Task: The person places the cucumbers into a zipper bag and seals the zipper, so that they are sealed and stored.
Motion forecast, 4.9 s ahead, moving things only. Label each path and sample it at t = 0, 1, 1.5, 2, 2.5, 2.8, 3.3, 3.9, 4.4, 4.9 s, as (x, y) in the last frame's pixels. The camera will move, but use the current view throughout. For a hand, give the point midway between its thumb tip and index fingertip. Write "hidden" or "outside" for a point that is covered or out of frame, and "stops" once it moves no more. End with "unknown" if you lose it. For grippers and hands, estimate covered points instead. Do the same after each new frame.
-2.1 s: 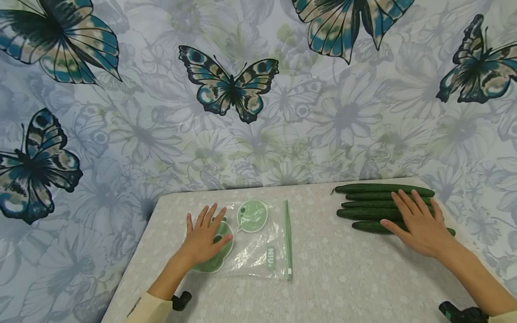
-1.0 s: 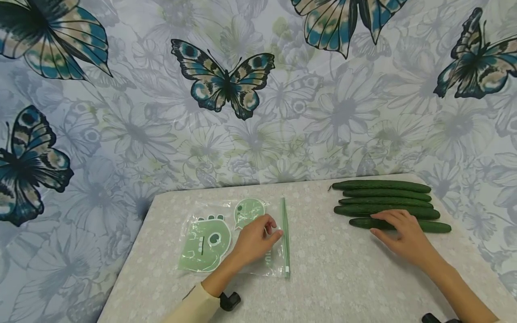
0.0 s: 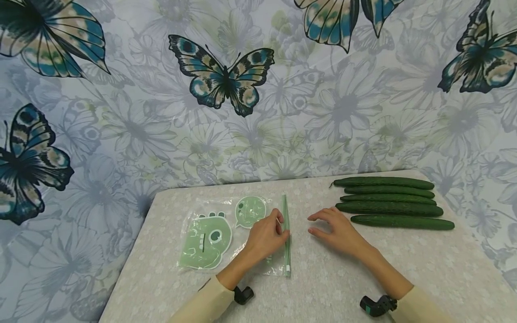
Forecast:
left hand: (279, 227) (275, 228) (266, 225) (256, 221) (259, 219) (262, 220) (266, 223) (267, 220) stops
right hand: (302, 225) (277, 231) (278, 234) (279, 234) (284, 233) (284, 232) (284, 228) (329, 223) (375, 227) (417, 220)

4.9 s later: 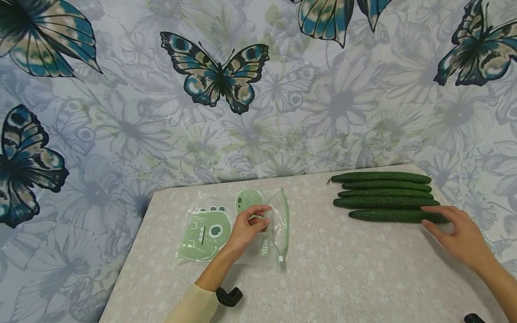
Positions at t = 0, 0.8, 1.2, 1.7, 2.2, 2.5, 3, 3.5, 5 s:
long green cucumber: (400, 216) (400, 216) (403, 216) (407, 215) (407, 212) (394, 209) (359, 210) (334, 213) (279, 219)
right hand: (414, 215) (431, 216) (435, 216) (446, 214) (448, 213) (433, 212) (396, 208) (367, 210) (309, 217)

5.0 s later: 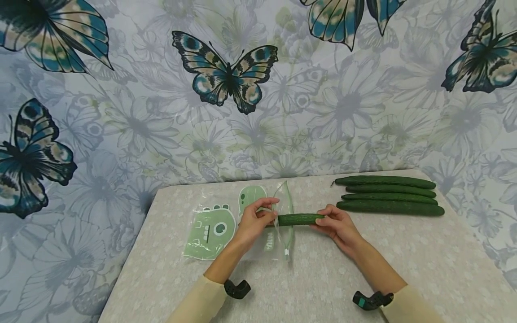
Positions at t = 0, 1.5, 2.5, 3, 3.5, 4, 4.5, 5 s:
clear zipper bag with green dinosaur print: (239, 224) (246, 219) (252, 216) (252, 218) (251, 223) stops
long green cucumber: (283, 220) (269, 215) (258, 217) (257, 220) (256, 231) (252, 234) stops
left hand: (271, 207) (276, 201) (284, 197) (286, 200) (287, 211) stops
right hand: (312, 219) (298, 214) (292, 216) (288, 221) (291, 233) (286, 235) (294, 232) (359, 222)

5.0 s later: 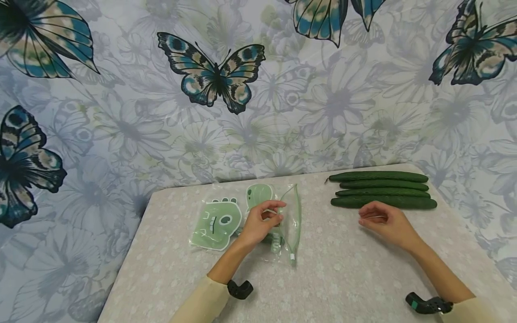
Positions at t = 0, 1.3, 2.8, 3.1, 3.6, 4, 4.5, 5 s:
long green cucumber: (384, 201) (384, 202) (384, 204) (372, 210) (350, 213) (331, 215) (309, 217) (288, 218)
right hand: (352, 218) (417, 203) (432, 211) (421, 215) (396, 216) (376, 215) (349, 215) (328, 215)

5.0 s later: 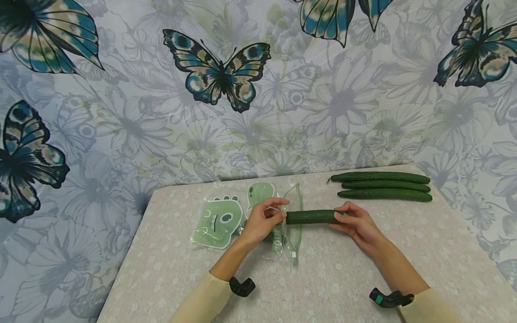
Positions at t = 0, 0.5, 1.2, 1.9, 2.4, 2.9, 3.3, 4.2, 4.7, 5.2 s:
long green cucumber: (291, 217) (275, 217) (256, 219) (255, 222) (248, 224) stops
right hand: (330, 215) (314, 215) (292, 216) (292, 223) (287, 226) (285, 226) (295, 226) (382, 207) (408, 198) (412, 196)

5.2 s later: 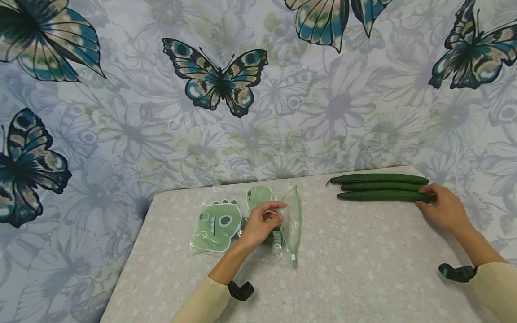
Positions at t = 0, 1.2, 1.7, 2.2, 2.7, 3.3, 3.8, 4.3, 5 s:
long green cucumber: (385, 196) (389, 197) (390, 198) (380, 202) (360, 209) (338, 210) (319, 214) (299, 215) (278, 214)
right hand: (411, 197) (418, 201) (420, 205) (416, 211) (396, 214) (372, 214) (353, 214) (331, 213) (308, 212)

